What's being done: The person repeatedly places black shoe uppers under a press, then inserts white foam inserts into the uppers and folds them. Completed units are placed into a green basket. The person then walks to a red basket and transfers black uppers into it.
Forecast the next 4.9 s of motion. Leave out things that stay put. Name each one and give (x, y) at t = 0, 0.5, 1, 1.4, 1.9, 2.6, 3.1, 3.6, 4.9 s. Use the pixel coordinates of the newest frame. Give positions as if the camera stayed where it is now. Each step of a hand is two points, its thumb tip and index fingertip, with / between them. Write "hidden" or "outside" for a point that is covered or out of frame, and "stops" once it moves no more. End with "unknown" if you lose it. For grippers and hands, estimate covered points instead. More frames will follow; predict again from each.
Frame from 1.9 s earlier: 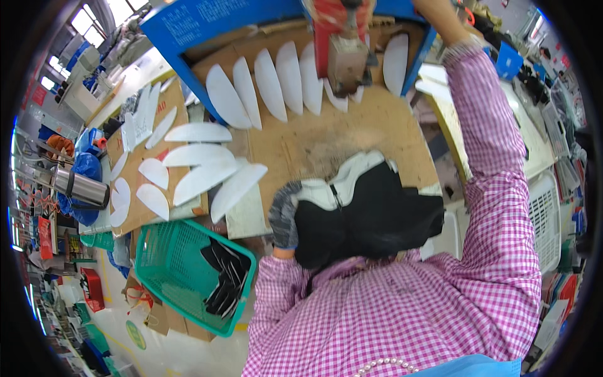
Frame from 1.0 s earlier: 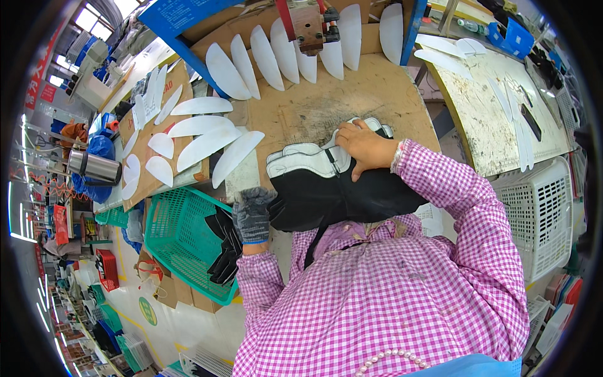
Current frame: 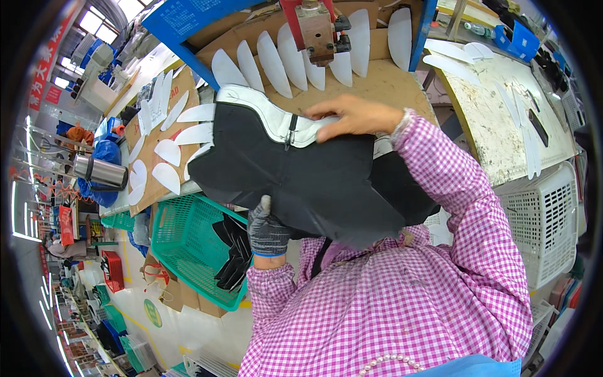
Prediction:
black shoe upper with white trim: (292, 170) (291, 129) (272, 120) (314, 114) (334, 92) (336, 107) (293, 112) (291, 97) (354, 117)
left hand: (263, 198)/(272, 188) (286, 157)/(278, 153) (213, 159)/(218, 152) (225, 167)/(236, 151) (230, 115)/(251, 105) (255, 135)/(260, 132) (199, 162)/(209, 145) (193, 135)/(203, 124) (285, 147)/(278, 137)
right hand: (320, 135)/(311, 112) (393, 116)/(381, 115) (361, 79)/(354, 72) (417, 90)/(411, 79) (429, 85)/(428, 69) (439, 99)/(438, 88) (402, 89)/(400, 77) (390, 75)/(388, 64) (462, 122)/(460, 104)

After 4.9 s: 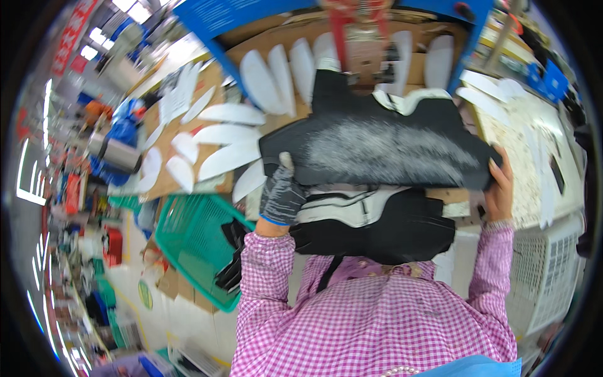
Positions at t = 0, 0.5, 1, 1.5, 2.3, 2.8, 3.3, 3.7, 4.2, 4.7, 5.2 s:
black shoe upper with white trim: (379, 141) (364, 191) (364, 191) (364, 191) (364, 191) (364, 191) (359, 164) (358, 156) (347, 141) (339, 137) (349, 133)
white crescent foam insert: (228, 158) (228, 158) (209, 159) (328, 186) (351, 161) (399, 155) (420, 163) (419, 163) (409, 165) (378, 175) (380, 178)
left hand: (302, 164)/(296, 151) (231, 178)/(211, 148) (212, 171)/(198, 157) (308, 240)/(299, 196) (357, 193)/(365, 169) (352, 208)/(368, 201) (354, 218)/(361, 201) (367, 184)/(362, 179) (378, 202)/(368, 186) (379, 202)/(373, 185) (383, 214)/(374, 190)
right hand: (489, 164)/(490, 144) (470, 172)/(468, 161) (470, 162)/(467, 155) (390, 189)/(386, 164) (366, 247)/(366, 213) (440, 167)/(443, 161) (444, 179)/(442, 177) (441, 179)/(438, 178) (458, 191)/(459, 183) (421, 203)/(413, 193) (414, 204)/(407, 189)

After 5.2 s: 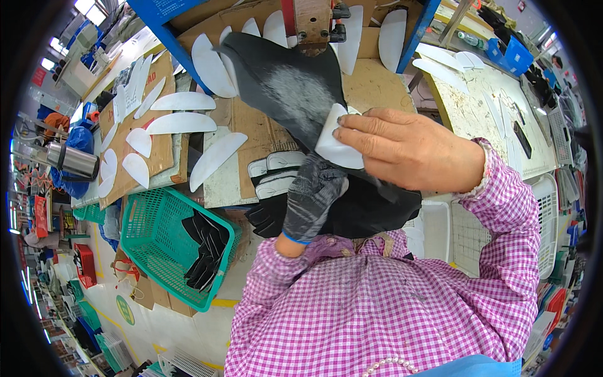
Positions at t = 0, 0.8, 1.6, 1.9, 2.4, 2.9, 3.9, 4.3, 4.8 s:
black shoe upper with white trim: (301, 104) (301, 106) (300, 123) (268, 122) (314, 133) (343, 136) (450, 123) (467, 134) (459, 141)
white crescent foam insert: (336, 139) (312, 152) (292, 146) (259, 144) (318, 158) (344, 163) (435, 148) hidden hidden
left hand: (345, 180)/(332, 157) (337, 151)/(335, 130) (267, 142)/(262, 136) (232, 144)/(229, 139) (296, 162)/(285, 153) (310, 168)/(302, 156) (400, 214)/(407, 176) (430, 131)/(438, 110) (425, 144)/(421, 129)
right hand: (377, 161)/(366, 145) (351, 163)/(311, 139) (372, 154)/(363, 118) (375, 211)/(373, 179) (361, 154)/(352, 143) (366, 170)/(365, 161) (472, 145)/(466, 139) (473, 177)/(512, 108) (428, 147)/(446, 109)

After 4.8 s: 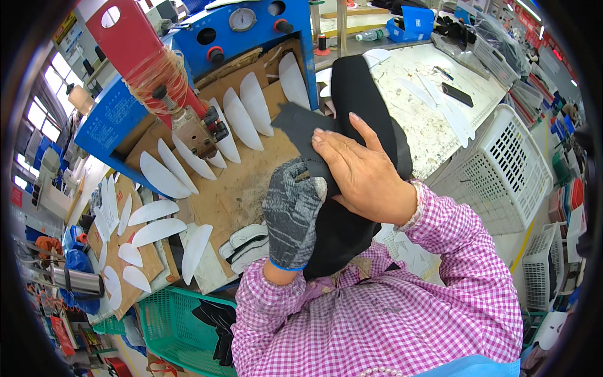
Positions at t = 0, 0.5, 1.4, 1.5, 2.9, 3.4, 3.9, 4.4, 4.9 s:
black shoe upper with white trim: (351, 160) (338, 144) (328, 194) (328, 201) (158, 339) (220, 328) hidden hidden hidden
black shoe upper with white trim: (261, 273) (261, 273) (261, 273) (261, 273) (261, 273) (289, 260) (262, 259) (244, 241) (219, 208)
left hand: (318, 183)/(312, 171) (291, 150)/(285, 141) (334, 226)/(321, 194) (336, 229)/(322, 194) (174, 354)/(172, 357) (205, 334)/(201, 329) (249, 317)/(234, 295) (219, 273)/(229, 255) (223, 230)/(224, 227)
right hand: (330, 180)/(323, 143) (381, 143)/(384, 98) (347, 250)/(299, 199) (351, 263)/(296, 205) (265, 312)/(248, 316) (298, 244)/(275, 223) (312, 231)/(297, 204) (262, 192)/(248, 166) (307, 144)/(282, 151)

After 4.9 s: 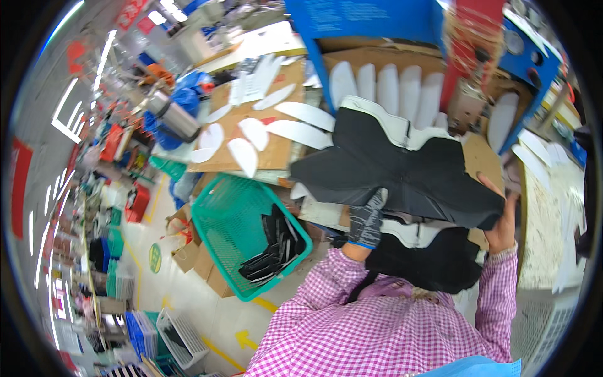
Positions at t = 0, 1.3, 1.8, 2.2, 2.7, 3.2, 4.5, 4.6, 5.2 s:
black shoe upper with white trim: (400, 172) (469, 159) (474, 158) (451, 163) (415, 132) (421, 155) (426, 250) stops
white crescent foam insert: (300, 191) (300, 191) (300, 191) (300, 191) (300, 191) hidden (324, 170) (316, 164) (388, 190)
left hand: (380, 189)/(380, 186) (384, 131)/(388, 127) (392, 141)/(390, 139) (370, 150)/(367, 140) (309, 130)/(318, 122) (305, 148)/(312, 138) (322, 194)/(300, 157) (317, 190)/(292, 153) (374, 201)/(360, 170)
right hand: (506, 192)/(481, 176) (538, 193)/(534, 185) (542, 191)/(539, 182) (524, 189)/(522, 180) (497, 140)/(492, 133) (497, 164)/(494, 155) (511, 220)/(508, 215) (495, 220)/(495, 209) (427, 229)/(444, 195)

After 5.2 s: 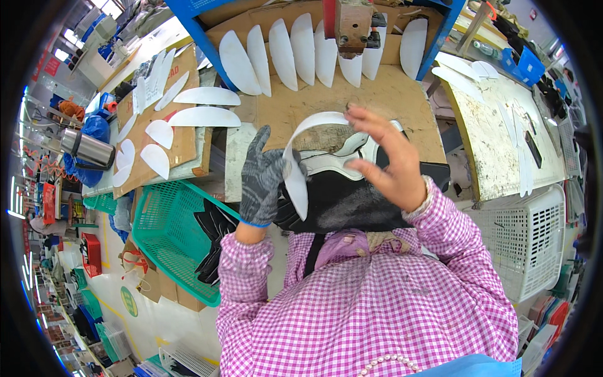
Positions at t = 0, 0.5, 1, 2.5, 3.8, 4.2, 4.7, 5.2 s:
black shoe upper with white trim: (358, 193) (358, 193) (358, 193) (362, 145) (359, 124) (359, 125) (365, 119) (327, 101)
white crescent foam insert: (300, 141) (330, 129) (388, 156) (403, 126) (385, 159) (385, 175) (382, 177) (344, 146)
left hand: (286, 156)/(264, 130) (302, 132)/(313, 125) (284, 228)/(285, 232) (366, 166)/(352, 149) (374, 189)/(363, 163) (368, 174)/(360, 152) (380, 161)/(371, 138) (319, 134)/(313, 127)
right hand: (350, 164)/(356, 121) (370, 167)/(376, 148) (416, 151)/(409, 152) (421, 142)/(411, 137) (412, 178)/(401, 163) (407, 179)/(387, 158) (400, 172)/(374, 149) (404, 201)/(415, 178)

